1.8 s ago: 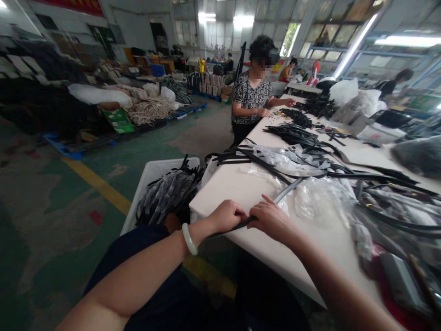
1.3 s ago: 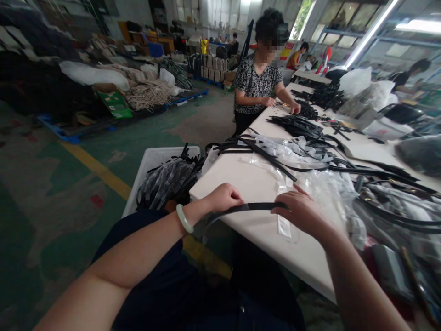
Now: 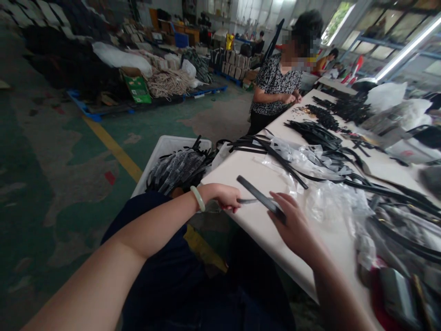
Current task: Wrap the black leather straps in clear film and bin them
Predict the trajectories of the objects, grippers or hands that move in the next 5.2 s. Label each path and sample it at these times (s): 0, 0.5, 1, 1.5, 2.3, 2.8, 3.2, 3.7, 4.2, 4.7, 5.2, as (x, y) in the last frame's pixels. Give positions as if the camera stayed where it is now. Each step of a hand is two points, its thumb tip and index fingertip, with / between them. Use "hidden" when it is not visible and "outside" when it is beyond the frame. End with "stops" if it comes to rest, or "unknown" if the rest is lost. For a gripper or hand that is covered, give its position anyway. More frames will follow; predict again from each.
black leather strap: (276, 210) (286, 212) (289, 214) (246, 197) (169, 208) (158, 149) (166, 169) hidden hidden hidden hidden
clear film sleeve: (247, 200) (249, 205) (284, 210) (239, 195) (157, 207) hidden hidden hidden hidden hidden hidden
black leather strap: hidden hidden (282, 165) (282, 165) (282, 165) (282, 165) (282, 165) (282, 165) (282, 165) (279, 159) (276, 156)
clear film sleeve: hidden hidden hidden hidden hidden hidden hidden (301, 173) (255, 204) (210, 191) (205, 199)
left hand: (239, 208)/(235, 212) (242, 211)/(245, 212) unknown
right hand: (275, 210)/(273, 195) (254, 203)/(257, 206) (245, 198)/(246, 196) (266, 207)/(266, 211) (192, 175)/(187, 188) unknown

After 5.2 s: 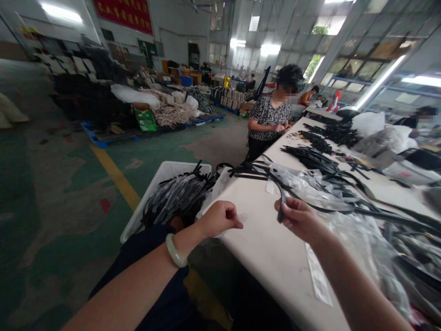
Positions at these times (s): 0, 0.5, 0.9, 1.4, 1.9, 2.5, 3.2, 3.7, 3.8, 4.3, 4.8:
black leather strap: (280, 187) (270, 188) (267, 189) (258, 208) (313, 245) (270, 241) (261, 255) (267, 238) (299, 232) (290, 240) (288, 239)
clear film sleeve: (210, 239) (221, 236) (221, 236) (206, 255) (200, 266) (207, 285) (212, 270) (219, 268) (220, 267) (265, 238) (277, 239)
left hand: (246, 229)/(232, 222) (243, 237)/(233, 230) (244, 228)/(238, 228) (232, 240)/(230, 247) (234, 262)/(230, 268) (249, 258)/(248, 263) (243, 254)/(242, 260) (246, 265)/(249, 262) (230, 278)/(236, 273) (228, 273)/(227, 272) (231, 234)/(234, 208)
right hand: (280, 205)/(276, 208) (255, 211)/(256, 211) (251, 215)/(251, 215) (264, 199)/(250, 198) (288, 235)/(278, 238) (268, 240)/(257, 230) (247, 255)/(241, 238) (272, 238)/(260, 230) unknown

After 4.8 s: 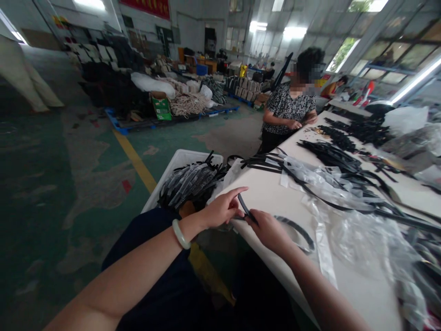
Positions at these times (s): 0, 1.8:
left hand: (245, 215)/(248, 192) (162, 196)/(159, 196)
right hand: (248, 219)/(251, 224) (272, 181)/(276, 175)

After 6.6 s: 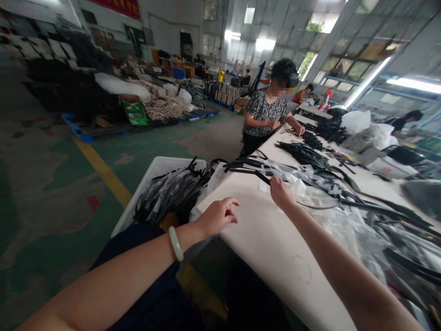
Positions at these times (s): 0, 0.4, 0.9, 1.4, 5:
black leather strap: (310, 206) (312, 219) (315, 220) (302, 209) (279, 241)
clear film sleeve: (198, 246) (201, 250) (202, 255) (199, 259) (270, 252)
left hand: (236, 221)/(240, 208) (237, 221)/(240, 208) (238, 225)/(242, 211) (239, 228)/(245, 215) (297, 228)/(286, 210)
right hand: (272, 186)/(271, 185) (264, 219)/(265, 220) (262, 222)/(265, 222) (258, 222)/(261, 221) (293, 228)/(290, 227)

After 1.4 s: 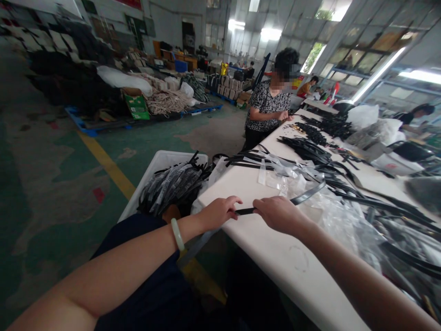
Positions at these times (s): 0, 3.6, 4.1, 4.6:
black leather strap: (300, 200) (275, 229) (275, 203) (269, 214)
clear film sleeve: (198, 245) (267, 239) (220, 234) hidden
left hand: (238, 217)/(243, 205) (293, 216)/(284, 200) (251, 229)/(256, 222) unknown
right hand: (256, 212)/(259, 211) (290, 217)/(287, 216) (295, 185)/(287, 185) (233, 231)/(232, 208)

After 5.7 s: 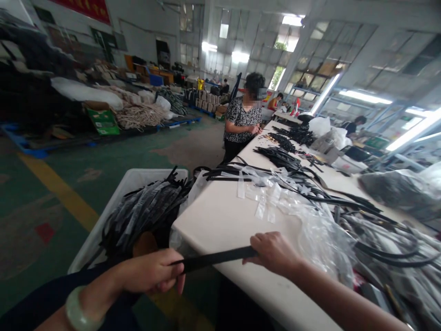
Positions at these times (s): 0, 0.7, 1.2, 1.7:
black leather strap: (220, 257) (123, 257) hidden hidden
right hand: (241, 259)/(251, 251) (175, 196)/(170, 207) (172, 206)/(177, 197) (239, 268)/(249, 237)

